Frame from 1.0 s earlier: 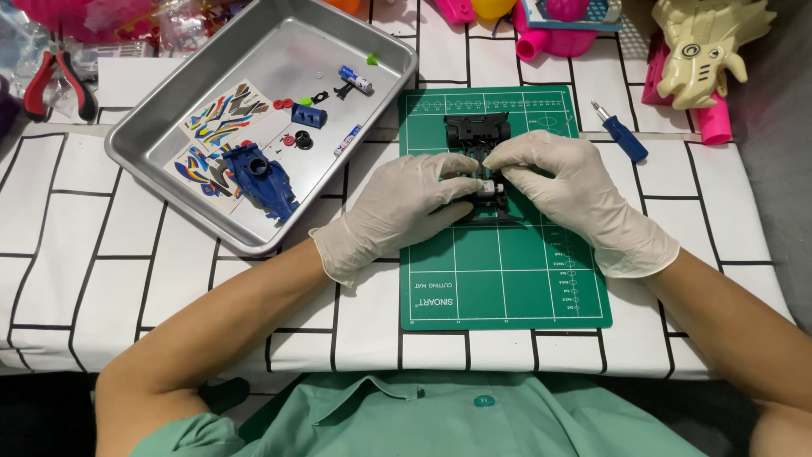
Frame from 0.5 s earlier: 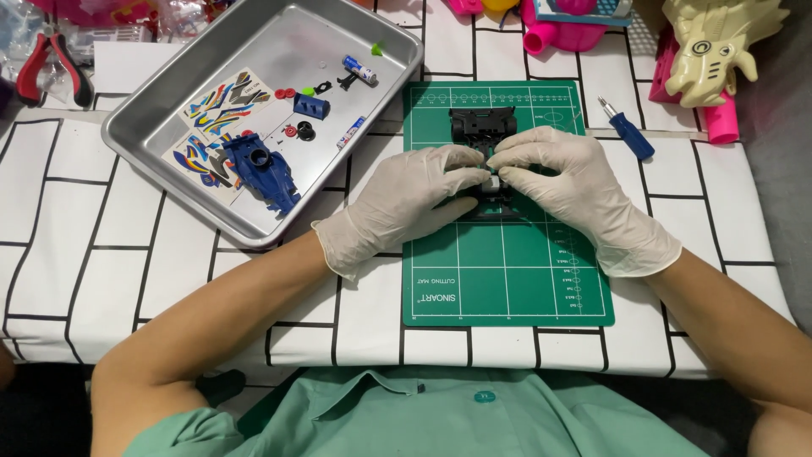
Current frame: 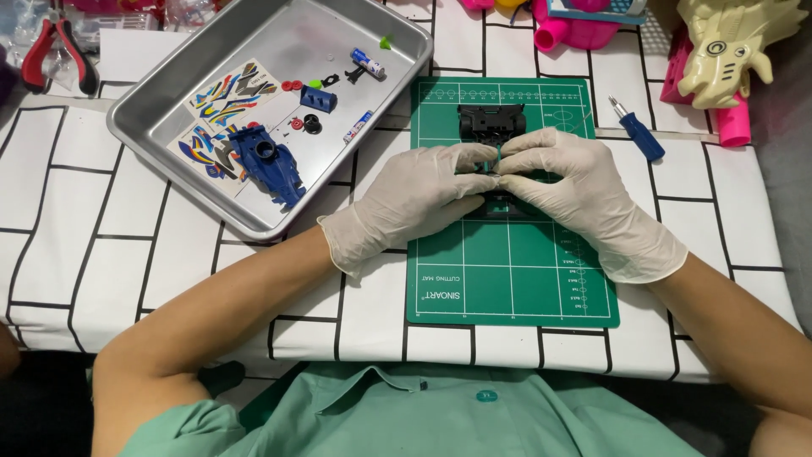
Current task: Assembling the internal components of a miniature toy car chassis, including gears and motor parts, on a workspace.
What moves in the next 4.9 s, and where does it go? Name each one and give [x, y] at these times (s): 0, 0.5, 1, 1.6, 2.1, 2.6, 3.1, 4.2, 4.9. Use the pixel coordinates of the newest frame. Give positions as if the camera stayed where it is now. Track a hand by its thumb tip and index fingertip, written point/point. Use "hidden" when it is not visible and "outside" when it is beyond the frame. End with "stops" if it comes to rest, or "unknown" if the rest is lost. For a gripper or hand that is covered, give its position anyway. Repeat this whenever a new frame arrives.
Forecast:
black wheel with metal axle: hidden hidden hidden [563, 143] [563, 143] [563, 141] [564, 141] [544, 190] [541, 190]
small lime green gear: [315, 84] [315, 84] hidden hidden hidden hidden [404, 83] hidden hidden
left hand: [480, 197]/[489, 186] [480, 198]/[491, 184] [361, 57]/[371, 40] [306, 89]/[319, 83] [299, 80]/[306, 82] [312, 37]/[317, 33] [394, 93]/[423, 83] [503, 175]/[522, 184] [504, 175]/[510, 191]
right hand: [502, 177]/[497, 164] [501, 175]/[495, 163] [543, 128]/[547, 122] [637, 93]/[624, 71] [570, 144]/[571, 117] [567, 136]/[560, 126] [573, 143]/[561, 138] [561, 191]/[546, 187] [559, 190]/[545, 189]

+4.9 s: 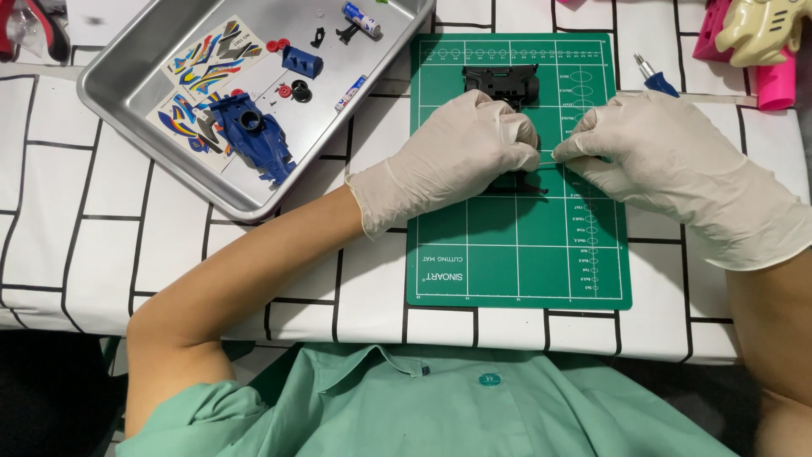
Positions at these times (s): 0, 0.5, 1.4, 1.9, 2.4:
black toy car chassis with motor: [504, 129] [504, 130] [497, 112] [484, 108] [478, 101]
black wheel with metal axle: [553, 164] [546, 163] [534, 155] [521, 163] [510, 154]
small lime green gear: hidden [520, 158] [505, 157] [499, 161] hidden
left hand: [513, 148]/[519, 165] [522, 133]/[524, 113] [507, 145]/[505, 99] [492, 164]/[484, 105] [490, 156]/[482, 96]
right hand: [574, 163]/[559, 162] [566, 163]/[552, 159] [551, 153]/[545, 154] [541, 161]/[530, 159] [541, 154]/[513, 147]

